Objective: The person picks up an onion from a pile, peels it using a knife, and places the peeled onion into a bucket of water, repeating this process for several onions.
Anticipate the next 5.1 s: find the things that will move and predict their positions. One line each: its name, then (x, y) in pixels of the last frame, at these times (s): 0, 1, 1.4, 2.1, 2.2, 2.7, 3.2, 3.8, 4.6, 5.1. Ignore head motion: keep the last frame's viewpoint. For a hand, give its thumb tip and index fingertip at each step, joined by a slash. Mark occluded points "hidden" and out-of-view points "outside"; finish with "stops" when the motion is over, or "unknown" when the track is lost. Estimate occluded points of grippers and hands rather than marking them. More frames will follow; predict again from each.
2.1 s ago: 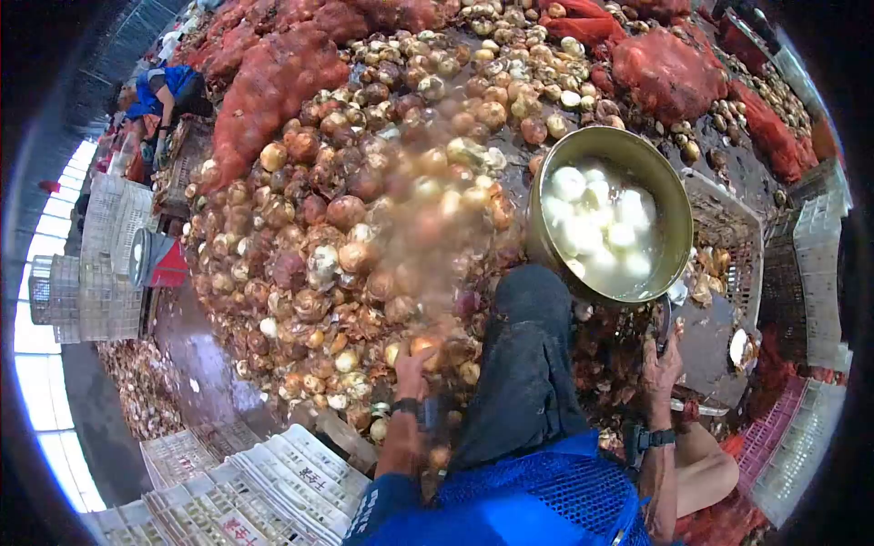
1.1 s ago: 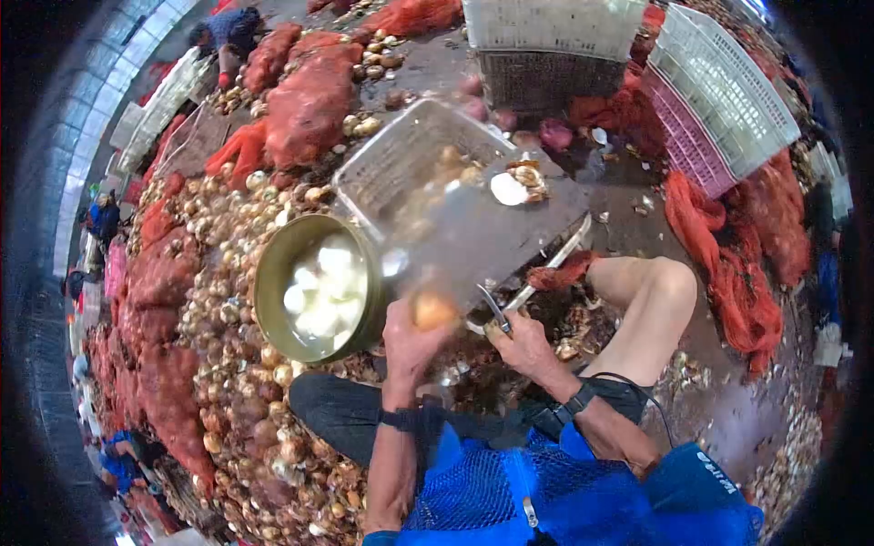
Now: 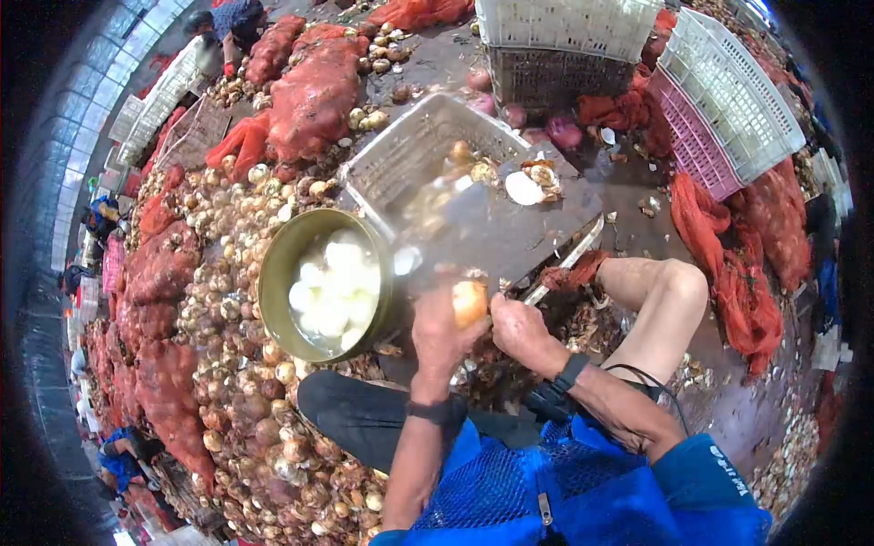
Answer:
small knife: (492, 303) (474, 299) (478, 320) (474, 312) (471, 309) (481, 334) (473, 327) (475, 340) (479, 331) (501, 310)
large yellow onion: (468, 303) (451, 309) (442, 311) (448, 312) (445, 311) (441, 328) (447, 335) (441, 333) (444, 328) (435, 327)
left hand: (485, 316)/(458, 281) (461, 320)/(429, 296) (454, 317)/(414, 292) (465, 317)/(432, 296) (461, 315)/(426, 298) (458, 342)/(417, 311) (465, 344)/(416, 307) (459, 348)/(423, 314) stops
right hand: (500, 320)/(503, 314) (479, 320)/(487, 314) (482, 344)/(495, 335) (481, 330)/(487, 324) (482, 326)/(488, 321) (494, 351)/(497, 347) (486, 348)/(497, 340) (491, 364)/(501, 355) (498, 347)/(504, 345) (501, 329)/(514, 327)

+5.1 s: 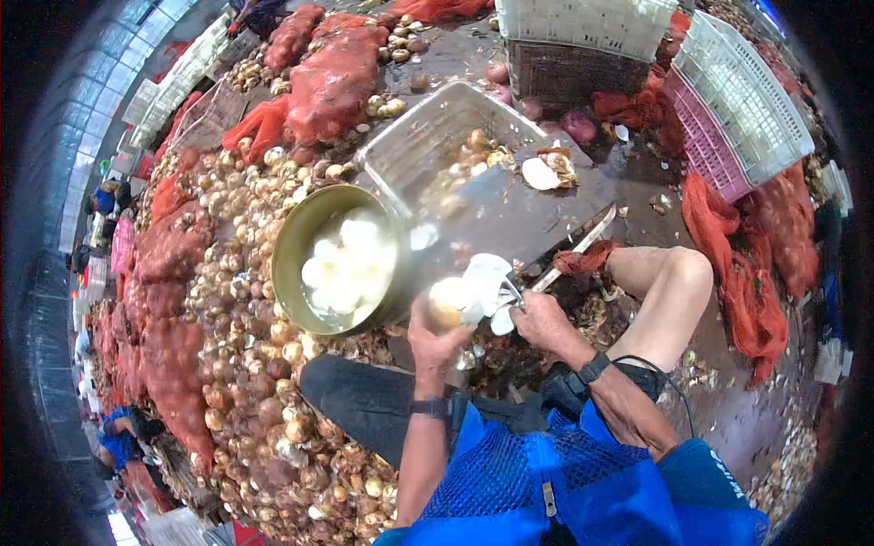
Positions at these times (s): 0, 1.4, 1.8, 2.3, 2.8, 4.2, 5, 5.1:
small knife: (513, 291) (489, 330) (492, 320) (491, 285) (479, 192) (447, 262) (449, 251) (445, 253)
large yellow onion: (449, 302) (454, 310) (455, 312) (417, 304) (446, 287) hidden hidden hidden
left hand: (475, 321)/(436, 289) (474, 322)/(435, 297) (476, 321)/(436, 297) (424, 321)/(402, 290) (444, 297)/(434, 272) (267, 353)/(247, 342) (420, 462)/(416, 465) (429, 457)/(418, 463)
right hand: (514, 309)/(526, 309) (492, 343)/(502, 335) (500, 334)/(507, 329) (490, 301)/(501, 304) (474, 222)/(484, 216) (447, 285)/(451, 274) (456, 281)/(460, 262) (452, 282)/(457, 263)

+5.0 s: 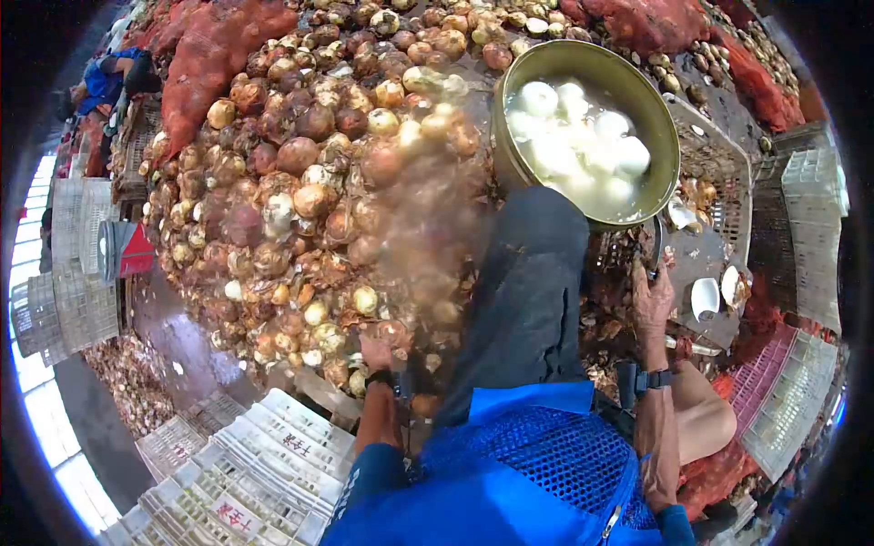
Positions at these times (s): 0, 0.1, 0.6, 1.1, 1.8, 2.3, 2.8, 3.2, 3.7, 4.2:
small knife: (657, 246) (656, 244) (652, 248) (667, 271) (668, 305) (651, 314) (654, 307) (658, 304) (662, 308) (648, 310)
reddish-brown onion: (392, 334) (394, 333) (409, 319) (481, 335) (660, 300) (657, 294) (657, 292) (663, 295) (667, 301) (665, 292)
left hand: (382, 332)/(370, 327) (390, 333)/(372, 326) (421, 323)/(402, 313) (505, 373)/(464, 295) (656, 316)/(665, 269) (656, 311)/(663, 264) (659, 313)/(664, 269) (663, 319)/(668, 274) (666, 323)/(672, 277) (663, 311)/(668, 270)
right hand: (636, 269)/(650, 260) (637, 267)/(651, 259) (634, 267)/(649, 260) (647, 287)/(645, 285) (654, 321)/(652, 313) (642, 333)/(646, 338) (648, 333)/(650, 334) (651, 333)/(655, 332) (653, 339)/(656, 338) (642, 329)/(646, 327)

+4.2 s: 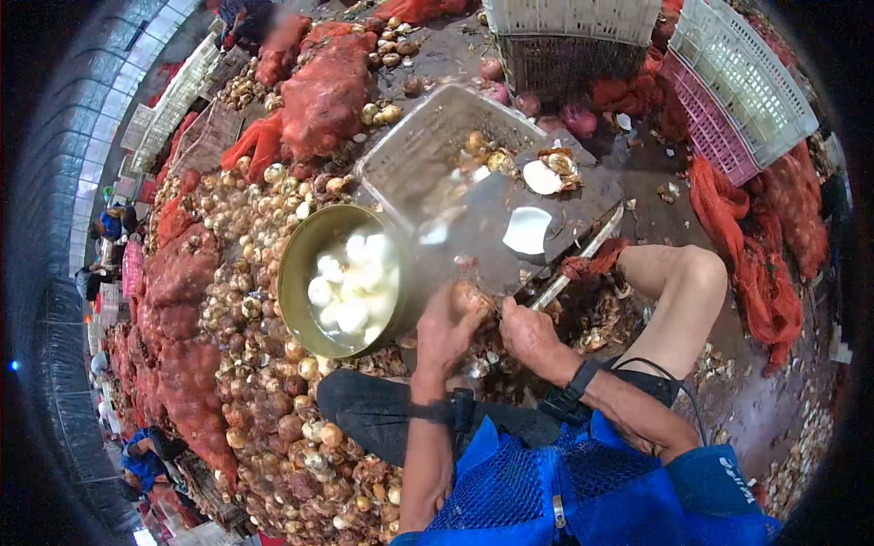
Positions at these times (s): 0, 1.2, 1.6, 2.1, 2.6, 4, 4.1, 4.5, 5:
small knife: (497, 307) (501, 295) (498, 288) (482, 311) (490, 301) (486, 281) (490, 284) (502, 303) (498, 310)
reddish-brown onion: (468, 300) (459, 297) (459, 306) (451, 305) (464, 295) (461, 277) (465, 279) (460, 296) (475, 298)
left hand: (481, 311)/(455, 284) (468, 313)/(438, 282) (470, 295)/(453, 288) (453, 305)/(436, 290) (476, 300)/(448, 279) (470, 270)/(447, 265) (474, 274)/(451, 271) (466, 302)/(441, 283) (473, 326)/(459, 288)
right hand: (510, 321)/(512, 315) (510, 317)/(518, 321) (495, 310)/(498, 300) (486, 332)/(495, 319) (495, 324)/(508, 318) (497, 299)/(499, 295) (503, 304)/(504, 300) (512, 320)/(519, 316) (505, 329)/(516, 321)

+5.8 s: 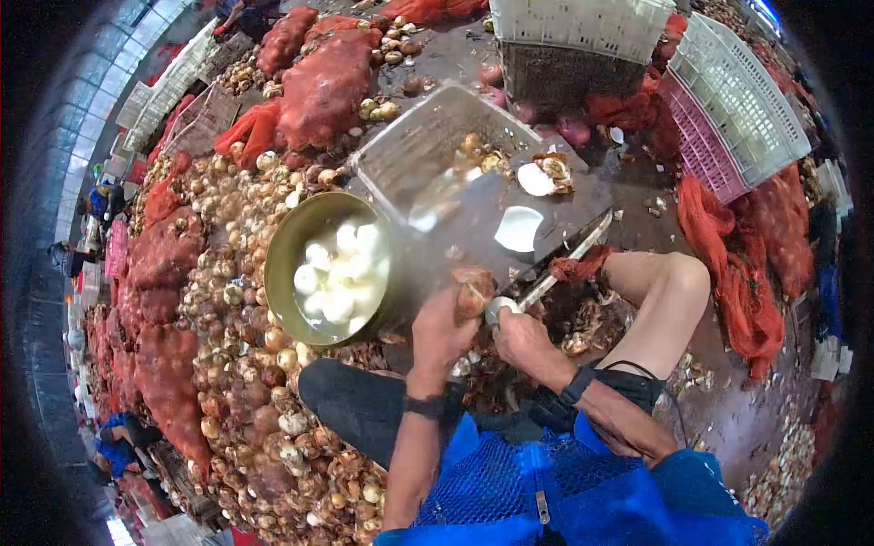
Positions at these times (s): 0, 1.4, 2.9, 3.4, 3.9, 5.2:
small knife: (483, 299) (490, 301) (522, 295) (511, 293) (502, 317) (496, 312)
right hand: (495, 328)/(507, 323) (510, 318)/(516, 317) (517, 319)/(528, 317) (515, 311)/(527, 312) (508, 337)/(519, 333) (498, 336)/(502, 335)

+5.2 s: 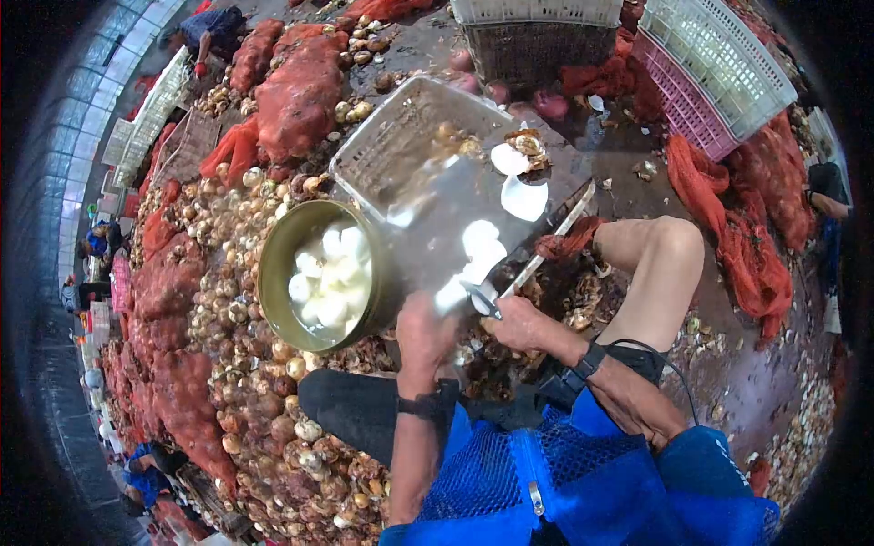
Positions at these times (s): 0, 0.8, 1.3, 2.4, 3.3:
small knife: (482, 299) (484, 302) (487, 279) (463, 269) (461, 253)
reddish-brown onion: (445, 296) (429, 305) (380, 306) (437, 308) (444, 310)
left hand: (459, 309)/(439, 290) (444, 308)/(424, 289) (365, 309)/(368, 293) (446, 305)/(441, 288) (444, 303)/(435, 274)
right hand: (486, 323)/(492, 322) (481, 321)/(493, 323) (480, 293)/(494, 289) (461, 294)/(466, 281) (455, 278)/(469, 263)

